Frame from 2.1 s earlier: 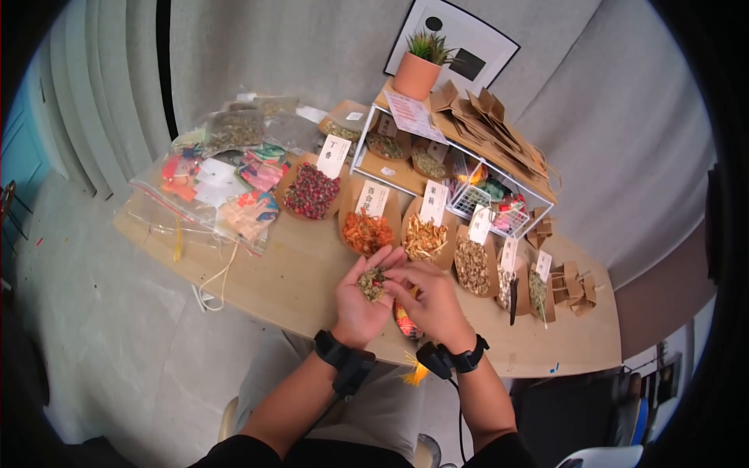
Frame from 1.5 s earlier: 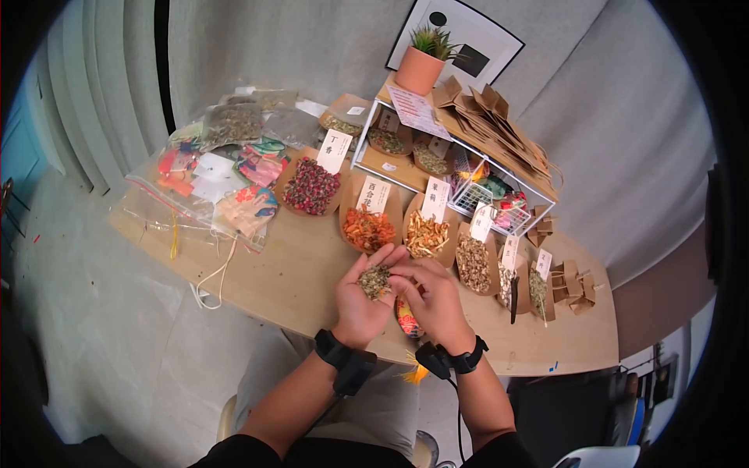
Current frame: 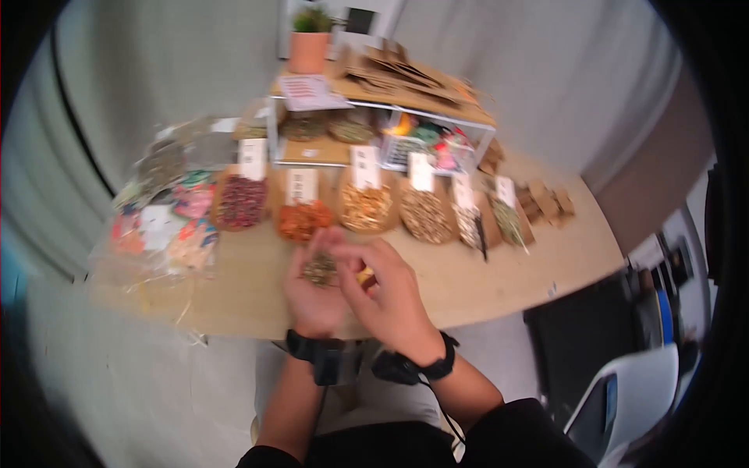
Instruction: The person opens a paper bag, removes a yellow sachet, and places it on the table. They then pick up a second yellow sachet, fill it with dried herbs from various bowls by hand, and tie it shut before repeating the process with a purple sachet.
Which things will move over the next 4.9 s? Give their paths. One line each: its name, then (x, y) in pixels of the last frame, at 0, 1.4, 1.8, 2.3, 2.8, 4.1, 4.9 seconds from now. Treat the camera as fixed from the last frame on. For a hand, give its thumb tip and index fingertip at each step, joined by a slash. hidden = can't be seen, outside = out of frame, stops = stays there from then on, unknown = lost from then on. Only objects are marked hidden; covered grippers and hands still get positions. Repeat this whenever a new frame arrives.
handful of dried green herbs: (320, 269) (322, 272) (325, 274) (327, 273) (329, 272) (328, 272) (335, 273)
right hand: (343, 268)/(339, 254) (605, 410)/(631, 390) (461, 360)/(470, 353) (339, 295)/(339, 288) (345, 293)/(347, 283) (412, 272)/(410, 268) (363, 283)/(365, 273)

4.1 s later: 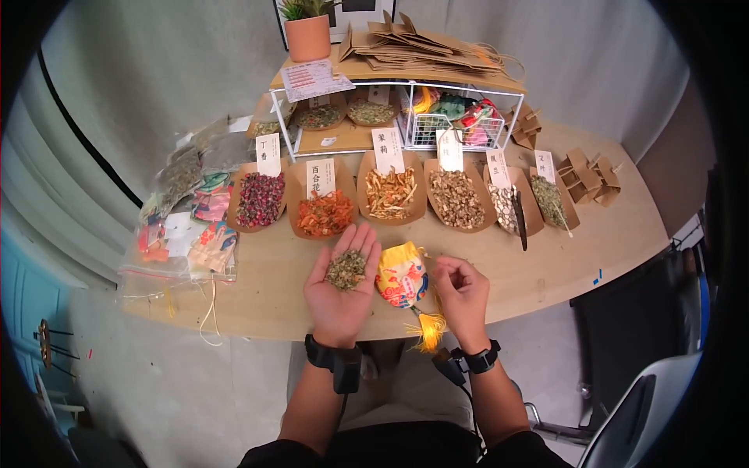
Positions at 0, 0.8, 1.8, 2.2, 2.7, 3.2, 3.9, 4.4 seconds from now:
handful of dried green herbs: (345, 270) (353, 272) (349, 272) (346, 271) (342, 277) (343, 282) stops
left hand: (322, 249)/(352, 226) (330, 248)/(362, 228) (324, 248)/(357, 227) (323, 251)/(352, 230) (320, 258)/(345, 235) (320, 263)/(347, 241) stops
right hand: (439, 266)/(437, 261) (380, 283)/(381, 272) (372, 267)/(368, 259) (406, 268)/(404, 260) (468, 254)/(464, 250) (465, 204)/(469, 195) (341, 289)/(344, 282) (348, 284)/(349, 272)

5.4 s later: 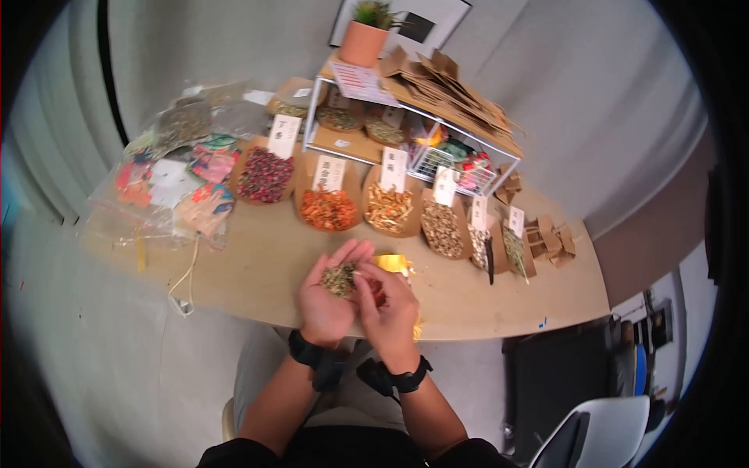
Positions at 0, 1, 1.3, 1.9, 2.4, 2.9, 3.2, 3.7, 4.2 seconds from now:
handful of dried green herbs: (339, 280) (340, 279) (340, 278) (341, 279) (339, 279) (336, 276) (304, 265) (318, 373) (333, 350)
left hand: (323, 255)/(354, 240) (325, 254)/(353, 241) (325, 253)/(352, 239) (326, 253)/(357, 241) (321, 253)/(352, 240) (318, 254)/(345, 236) (284, 245)/(307, 221) (310, 351)/(337, 350) (329, 328)/(351, 325)
right hand: (360, 282)/(363, 270) (506, 264)/(505, 260) (439, 274)/(442, 268) (359, 291)/(362, 281) (361, 283)/(365, 275) (374, 281)/(377, 277) (376, 314)/(379, 306) (369, 314)/(370, 308) (350, 354)/(347, 345)

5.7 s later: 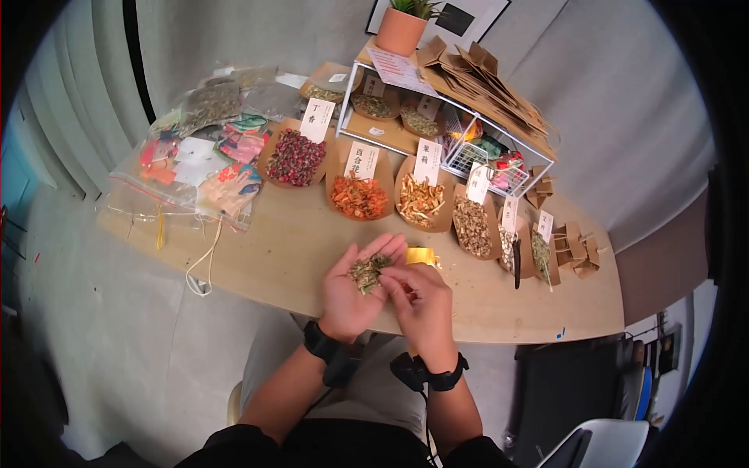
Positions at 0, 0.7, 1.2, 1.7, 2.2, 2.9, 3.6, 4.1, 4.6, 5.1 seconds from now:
right hand: (388, 282)/(388, 269) (384, 279)/(387, 267) (380, 269)/(375, 258) (411, 263)/(399, 259) (394, 275)/(391, 269) (489, 221)/(494, 215) (382, 287)/(383, 278) (377, 284)/(377, 276) (386, 283)/(385, 269) (388, 285)/(386, 274)

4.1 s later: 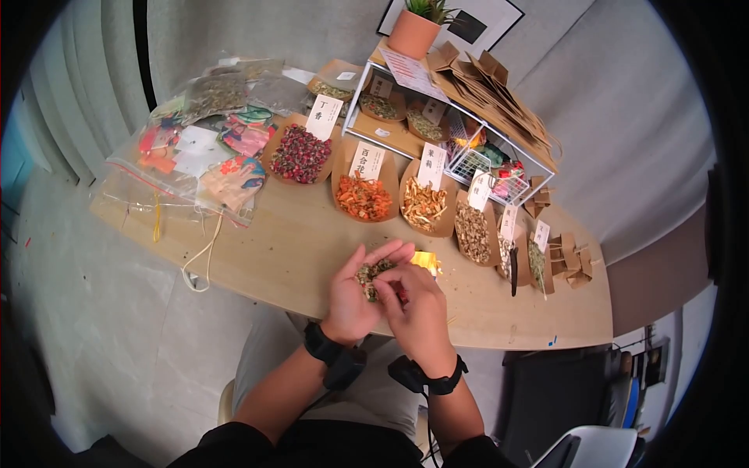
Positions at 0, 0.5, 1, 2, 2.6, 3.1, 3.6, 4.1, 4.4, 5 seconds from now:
right hand: (383, 287)/(383, 279) (392, 286)/(392, 272) (394, 288)/(392, 277) (390, 291)/(397, 266) (387, 280)/(382, 268) (374, 280)/(374, 273) (405, 286)/(393, 281) (391, 281)/(386, 277) (409, 279)/(402, 273) (395, 273)/(391, 271)

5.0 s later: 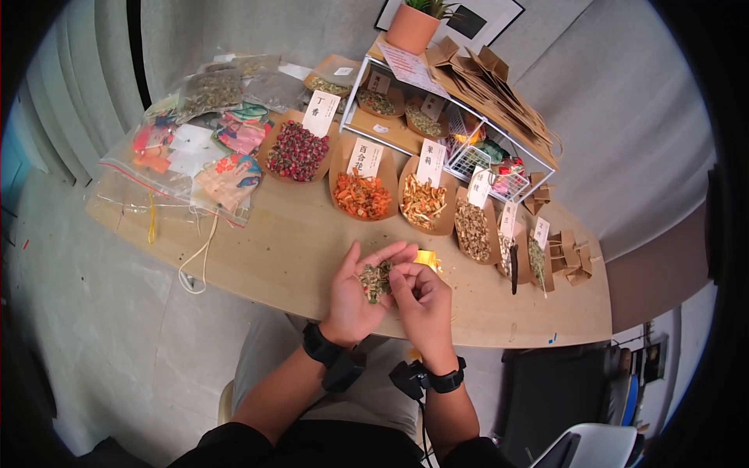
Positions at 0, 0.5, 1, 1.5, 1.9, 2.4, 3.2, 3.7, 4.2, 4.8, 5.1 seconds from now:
handful of dried green herbs: (374, 281) (375, 282) (377, 280) (379, 280) (375, 282) (378, 280) (375, 281) (378, 281) (376, 279) (361, 277) (360, 276)
left hand: (355, 242)/(406, 242) (356, 243)/(404, 242) (358, 242)/(404, 243) (355, 242)/(402, 242) (355, 242)/(402, 240) (354, 242)/(401, 241) (351, 242)/(401, 239) (351, 241)/(401, 240) (347, 242)/(397, 239) (327, 244)/(376, 229) (324, 243)/(375, 227)
right hand: (395, 273)/(391, 271) (398, 274)/(392, 265) (463, 255)/(450, 259) (433, 259)/(433, 247) (391, 279)/(391, 266) (468, 235)/(469, 231) (398, 278)/(398, 267) (463, 237)/(467, 228) (396, 265)/(394, 262) (384, 253)/(382, 248) (361, 183)/(358, 186)

